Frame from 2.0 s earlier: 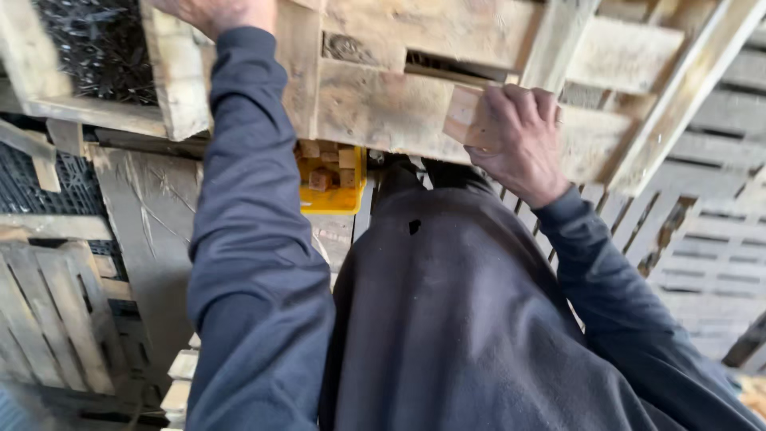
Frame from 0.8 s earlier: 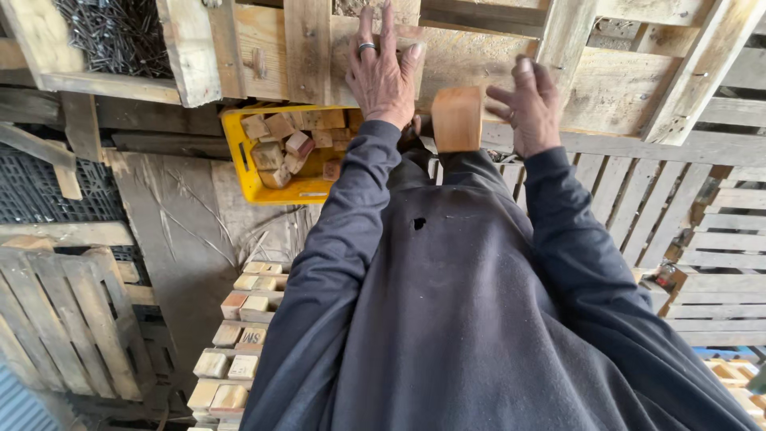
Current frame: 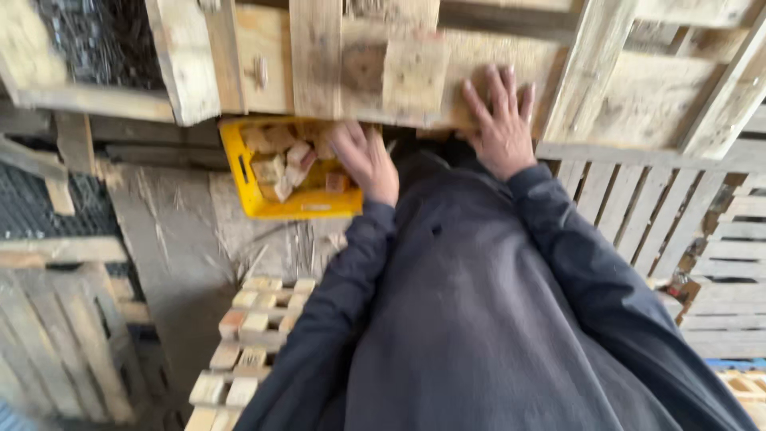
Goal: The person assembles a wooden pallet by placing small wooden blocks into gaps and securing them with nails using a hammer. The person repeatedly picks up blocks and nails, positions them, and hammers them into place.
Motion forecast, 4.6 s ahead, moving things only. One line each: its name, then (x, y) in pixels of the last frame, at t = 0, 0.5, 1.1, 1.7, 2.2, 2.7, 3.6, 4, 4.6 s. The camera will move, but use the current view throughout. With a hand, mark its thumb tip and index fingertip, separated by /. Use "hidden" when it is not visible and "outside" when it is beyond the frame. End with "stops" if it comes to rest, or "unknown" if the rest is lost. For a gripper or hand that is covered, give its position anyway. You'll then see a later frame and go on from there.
wooden block with orange end grain: hidden hidden (493, 194) (503, 168) (489, 104) (499, 105) (516, 92) (520, 97) (511, 91)
claw hammer with black handle: hidden hidden hidden hidden outside outside (705, 226) (668, 156) (559, 164)
left hand: (378, 129)/(362, 121) (436, 136)/(413, 130) (484, 229)/(475, 165) (511, 199)/(484, 151) (490, 120)/(482, 64) (485, 119)/(482, 72) (508, 125)/(508, 50) (504, 120)/(514, 46) (510, 126)/(514, 41)
right hand: (458, 137)/(464, 83) (460, 150)/(465, 99) (560, 175)/(558, 139) (546, 245)/(538, 212) (563, 151)/(557, 133) outside (613, 282)/(591, 265) (621, 210)/(592, 218) (544, 190)/(540, 196)

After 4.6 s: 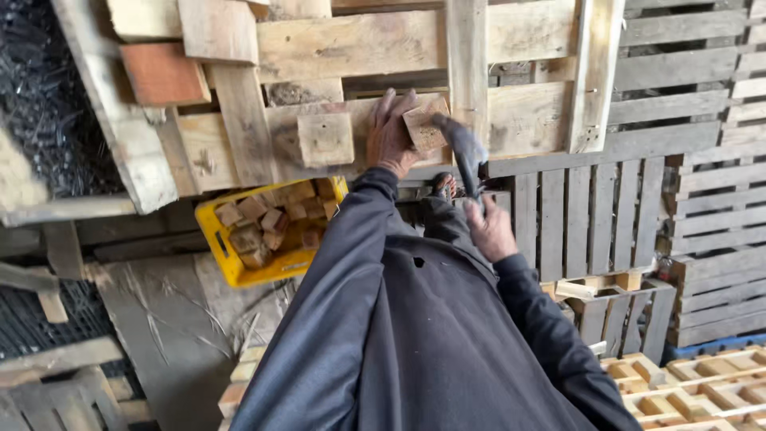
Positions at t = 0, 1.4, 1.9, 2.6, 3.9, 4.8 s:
pale yellowish wooden block: (326, 139) (327, 132) (330, 132) (330, 135) (336, 141) (343, 137)
wooden block with orange end grain: (427, 126) (371, 133) (414, 130) (383, 131) (422, 140) (432, 140)
claw hammer with black handle: (469, 174) (517, 44) stops
left hand: (437, 153)/(415, 89) (317, 108)/(319, 104) (326, 108)/(324, 107) (324, 111)/(321, 107) (321, 120)/(322, 106) (331, 107)/(323, 78)
right hand: (471, 198)/(472, 204) (379, 159)/(373, 107) (407, 153)/(428, 97) (384, 156)/(400, 101) (400, 181)/(422, 125) (423, 142)/(409, 112)

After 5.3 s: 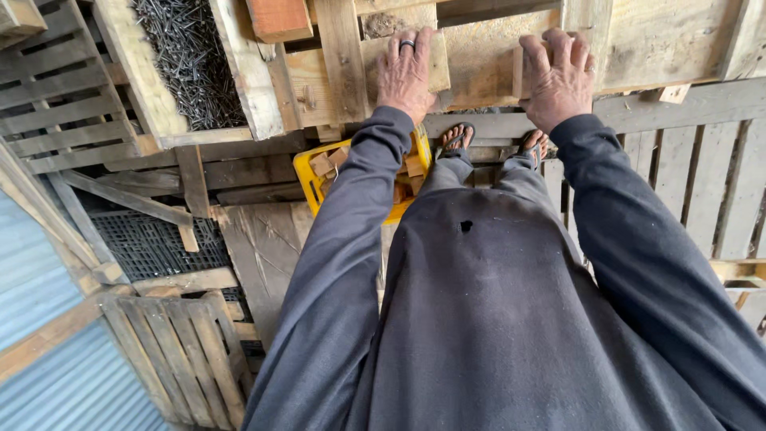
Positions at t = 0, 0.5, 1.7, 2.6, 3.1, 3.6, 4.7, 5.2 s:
pale yellowish wooden block: (429, 62) (381, 87) stops
wooden block with orange end grain: (533, 72) (529, 69) hidden (495, 93) (505, 76) hidden (553, 55) (553, 55)
brown wooden block with nail holes: outside outside (625, 59) (664, 79) (738, 47) (751, 38) stops
wooden plank with grey stripes: hidden hidden hidden hidden outside hidden (533, 87) (502, 90)
left hand: (430, 102)/(423, 25) (409, 100)/(370, 14) (591, 110)/(592, 21) (635, 119)/(626, 43) (587, 54)/(571, 6) (546, 34)/(535, 19) (472, 81)/(476, 73) (446, 113)/(428, 132)
right hand: (526, 100)/(526, 44) (528, 95)/(525, 50) (595, 129)/(652, 77) (658, 119)/(687, 89) (729, 76)/(743, 52) unknown

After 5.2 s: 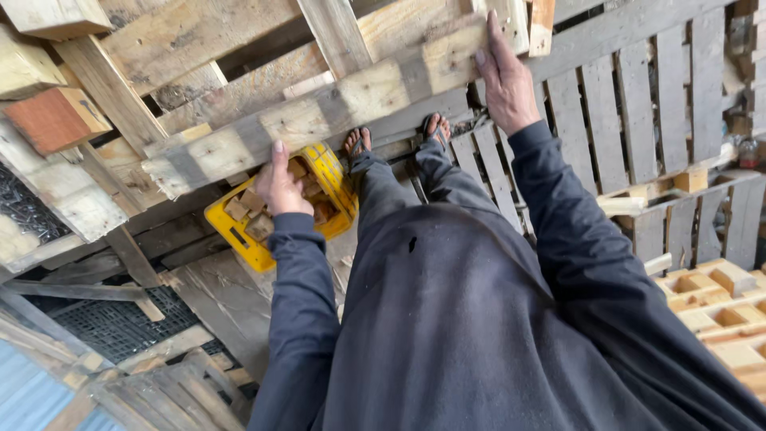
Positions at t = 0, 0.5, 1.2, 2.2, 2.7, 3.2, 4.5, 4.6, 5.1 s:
handful of nails: hidden hidden hidden hidden hidden hidden (15, 145) (17, 153) (31, 175)
left hand: (280, 146)/(276, 165) (458, 98)/(442, 22) (456, 99)/(452, 31) (448, 130)/(422, 48) (268, 141)/(252, 124) (12, 182)/(14, 186) outside/(18, 141) (9, 165)/(13, 138) (24, 180)/(22, 167)
right hand: (476, 61)/(497, 12) (465, 77)/(468, 18) (464, 99)/(463, 23) (495, 106)/(506, 70) (317, 137)/(305, 127) (57, 183)/(51, 179) (29, 154)/(24, 147) (26, 160)/(7, 157) outside

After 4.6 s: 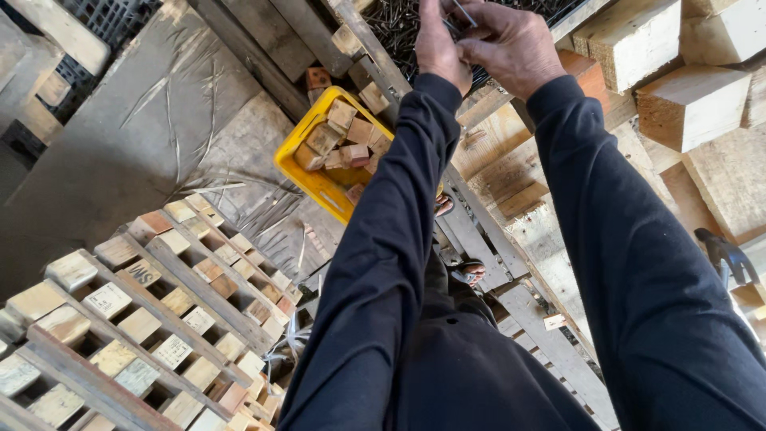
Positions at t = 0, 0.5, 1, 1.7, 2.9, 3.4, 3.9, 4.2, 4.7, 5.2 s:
claw hammer with black handle: (726, 261) (726, 261) (726, 261) (726, 261) outside outside outside outside outside outside
handful of nails: (457, 17) (433, 33) (522, 149) (650, 385) (604, 339) (611, 389) (597, 396) (602, 382) (628, 380) (638, 378)
left hand: outside outside/(425, 1) (502, 114)/(517, 114) (641, 375)/(636, 374) (609, 355)/(603, 348) (609, 401)/(607, 391) (595, 405)/(596, 398) (596, 381)/(611, 389) (630, 382)/(638, 381) (642, 382)/(655, 378)
right hand: (463, 45)/(462, 20) (466, 28)/(466, 12) (546, 160)/(552, 139) (660, 403)/(659, 390) outside (523, 426)/(512, 417) outside outside outside outside

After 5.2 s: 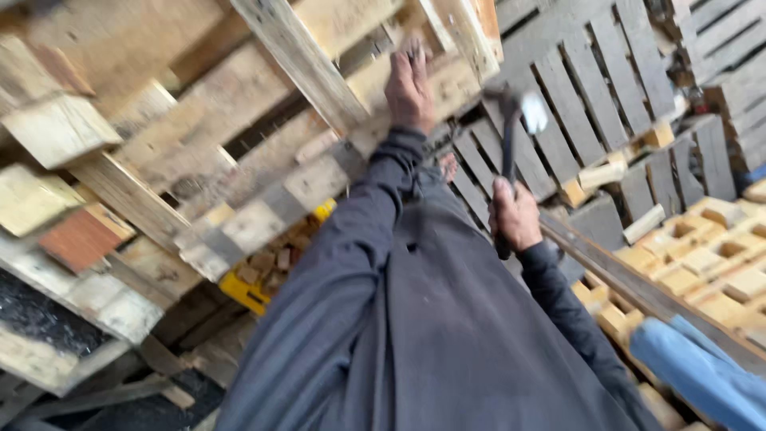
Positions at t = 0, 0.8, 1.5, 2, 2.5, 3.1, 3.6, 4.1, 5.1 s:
claw hammer with black handle: (509, 156) (516, 129) (491, 130) (555, 104) (696, 133) (760, 74) (474, 72) (451, 68) (408, 62)
wooden plank with grey stripes: (332, 165) (332, 165) (332, 165) (332, 165) (332, 165) (332, 165) (332, 165) (314, 159) (341, 143)
handful of nails: (413, 53) (401, 36) (409, 62) (403, 60) (377, 54) (372, 49) (374, 49) hidden hidden
left hand: (417, 48)/(413, 29) (415, 33)/(415, 32) (433, 59)/(425, 45) (423, 52)/(422, 41) (385, 51)/(382, 42) (381, 50)/(373, 33) (381, 39)/(379, 33) (284, 156)/(289, 154) (345, 176)/(299, 134)
right hand: (515, 178)/(510, 193) (502, 166)/(505, 175) (496, 171)/(495, 178) (545, 154)/(534, 158) (647, 171)/(587, 153) (716, 124)/(677, 121) (482, 116)/(488, 123) (361, 71)/(375, 60) (341, 165)/(332, 104)

